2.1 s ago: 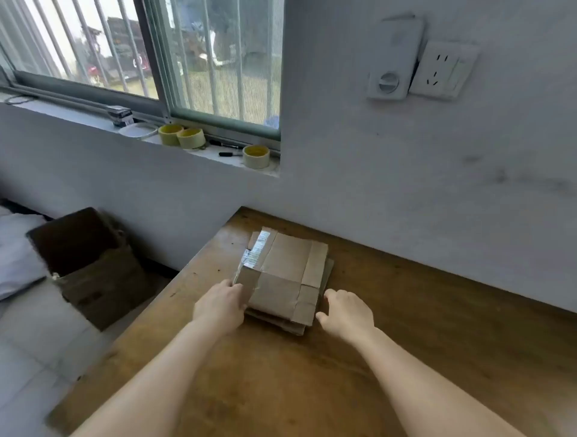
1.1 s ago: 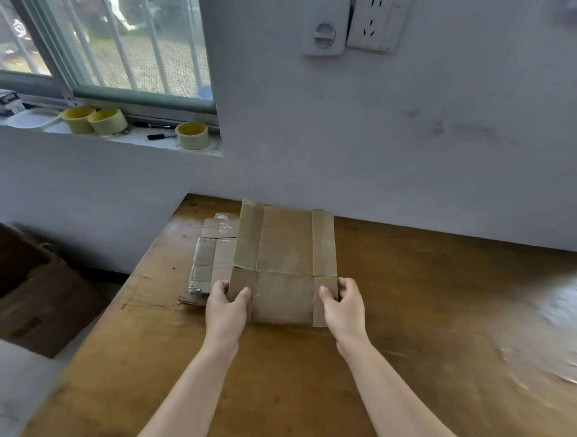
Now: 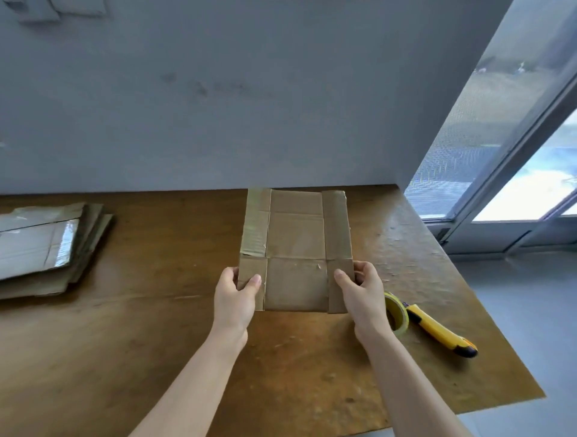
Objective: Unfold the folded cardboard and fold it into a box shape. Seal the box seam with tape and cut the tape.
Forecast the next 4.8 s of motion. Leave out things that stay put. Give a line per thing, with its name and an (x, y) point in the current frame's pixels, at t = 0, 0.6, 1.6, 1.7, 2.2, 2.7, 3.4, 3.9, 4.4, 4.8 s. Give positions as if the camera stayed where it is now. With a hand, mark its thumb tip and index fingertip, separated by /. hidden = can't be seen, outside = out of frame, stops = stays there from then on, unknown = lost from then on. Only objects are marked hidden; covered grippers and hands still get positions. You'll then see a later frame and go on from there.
small brown cardboard box: (296, 250) (389, 241) (386, 240) (386, 240) (368, 236) (373, 236) (370, 241) (369, 244) (367, 229) (399, 245)
yellow tape roll: (393, 314) (393, 314) (393, 314) (393, 314) (393, 314) (393, 314) (393, 314) (383, 317) (402, 258) (370, 231)
left hand: (256, 275)/(253, 269) (342, 272)/(340, 266) (359, 235)/(363, 246) (352, 232)/(359, 244) (338, 223)/(327, 222) (368, 242)/(351, 231) (350, 235)/(344, 228) (379, 305)/(370, 287) (386, 242)/(389, 238) (351, 225)/(351, 225)
right hand: (336, 269)/(344, 261) (435, 231)/(412, 237) (386, 237)/(387, 232) (386, 236)/(392, 227) (383, 232)/(372, 216) (380, 231)/(372, 227) (374, 227)/(363, 223) (374, 229)/(366, 224) (375, 232)/(367, 225) (385, 203)/(383, 225)

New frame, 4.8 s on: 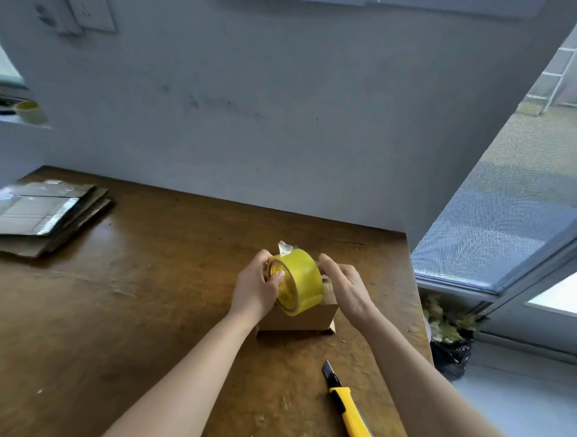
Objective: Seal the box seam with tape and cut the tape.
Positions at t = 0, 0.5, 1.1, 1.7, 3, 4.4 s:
small brown cardboard box: (299, 311) (287, 312) (287, 312) (287, 312) (286, 310) (304, 313)
yellow tape roll: (295, 282) (293, 274) (290, 275) (306, 275) (292, 282) (346, 295)
left hand: (281, 269)/(278, 270) (276, 290)/(268, 248) (268, 255)/(269, 270) (255, 264)/(254, 278) (237, 289)/(235, 280) (273, 284)/(278, 284)
right hand: (314, 255)/(308, 281) (289, 249)/(293, 265) (272, 248)/(281, 265) (292, 261)/(301, 268) (262, 265)/(279, 259) (322, 278)/(345, 290)

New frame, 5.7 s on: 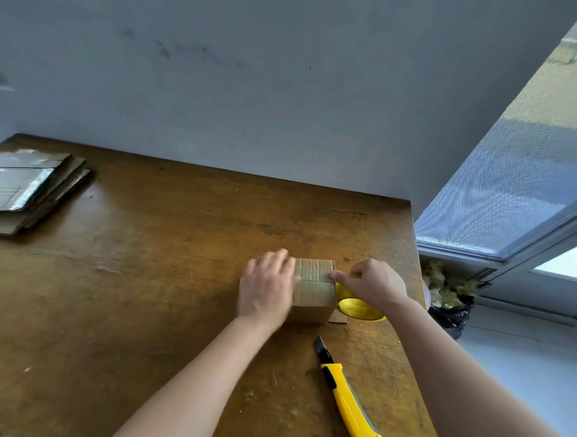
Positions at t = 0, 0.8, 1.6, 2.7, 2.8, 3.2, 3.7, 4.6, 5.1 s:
small brown cardboard box: (305, 290) (260, 271) (246, 265) (244, 258) stops
yellow tape roll: (362, 299) (300, 309) (279, 324) (265, 316) (265, 314) (257, 316) (247, 323) (238, 325) (239, 324)
yellow and black utility knife: (347, 396) (347, 396) (347, 396) (347, 396) (350, 418) (326, 370) (291, 312) (313, 323) (295, 336)
left hand: (300, 274)/(292, 252) (262, 269)/(259, 244) (267, 280)/(251, 235) (254, 292)/(247, 286) (253, 290)/(246, 285) (249, 289)/(247, 286) (241, 290)/(240, 295) stops
right hand: (329, 267)/(346, 274) (300, 284)/(299, 295) (259, 296)/(272, 298) (310, 324)/(331, 321) (312, 369)/(344, 349) (312, 351)/(317, 334) (262, 293)/(269, 286) (288, 324)/(295, 313) (238, 281)/(249, 241)

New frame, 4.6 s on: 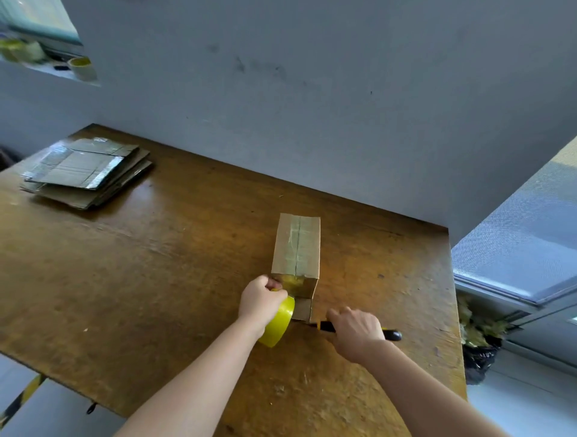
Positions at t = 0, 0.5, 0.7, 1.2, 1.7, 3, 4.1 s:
small brown cardboard box: (297, 257) (299, 255) (297, 256) (297, 255) (294, 256) (293, 258) (296, 234)
yellow tape roll: (276, 320) (277, 319) (278, 318) (262, 333) (268, 331) (271, 348) (271, 348)
yellow and black utility knife: (350, 329) (336, 341) stops
left hand: (285, 289)/(281, 287) (285, 286)/(282, 287) (284, 284)/(283, 284) (274, 304)/(274, 303) (288, 301)/(287, 301) (283, 282)/(278, 243) (282, 270)/(269, 249)
right hand: (323, 327)/(329, 319) (284, 277)/(298, 242) (283, 279)/(292, 249) (285, 285)/(294, 257) (303, 285)/(288, 245) (295, 283)/(295, 251) (319, 239)/(328, 233)

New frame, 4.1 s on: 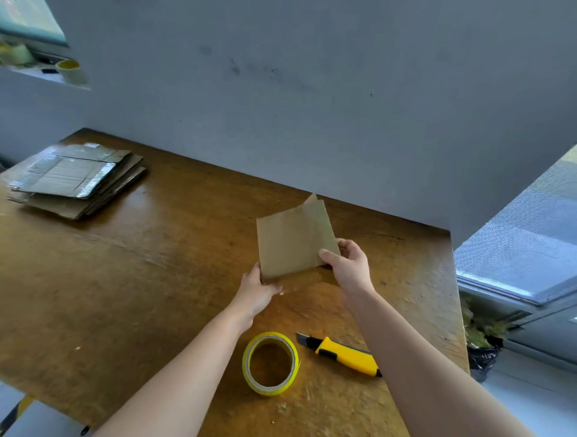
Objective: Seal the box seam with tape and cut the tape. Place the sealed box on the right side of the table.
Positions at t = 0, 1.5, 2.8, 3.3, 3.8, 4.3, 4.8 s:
small brown cardboard box: (296, 243) (414, 235) (429, 228) stops
left hand: (281, 281)/(268, 259) (414, 233)/(407, 227) (294, 231)/(287, 204) (78, 273)/(69, 248) outside outside outside
right hand: (320, 249)/(328, 242) (459, 243)/(457, 244) (371, 233)/(383, 203) (189, 254)/(189, 209) (15, 287)/(22, 245) (14, 238)/(21, 211) (51, 212)/(64, 192)

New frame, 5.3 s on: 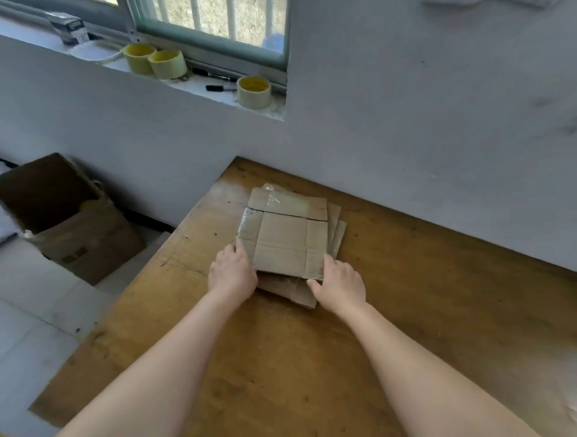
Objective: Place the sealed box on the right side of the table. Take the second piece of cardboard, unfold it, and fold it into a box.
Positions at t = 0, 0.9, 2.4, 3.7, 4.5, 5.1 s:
brown cardboard box with old tape patches: (285, 232) (378, 280) outside outside outside outside
left hand: (253, 261)/(236, 236) (336, 304)/(325, 291) outside outside outside outside
right hand: (308, 275)/(324, 258) (442, 322)/(445, 307) outside outside outside outside

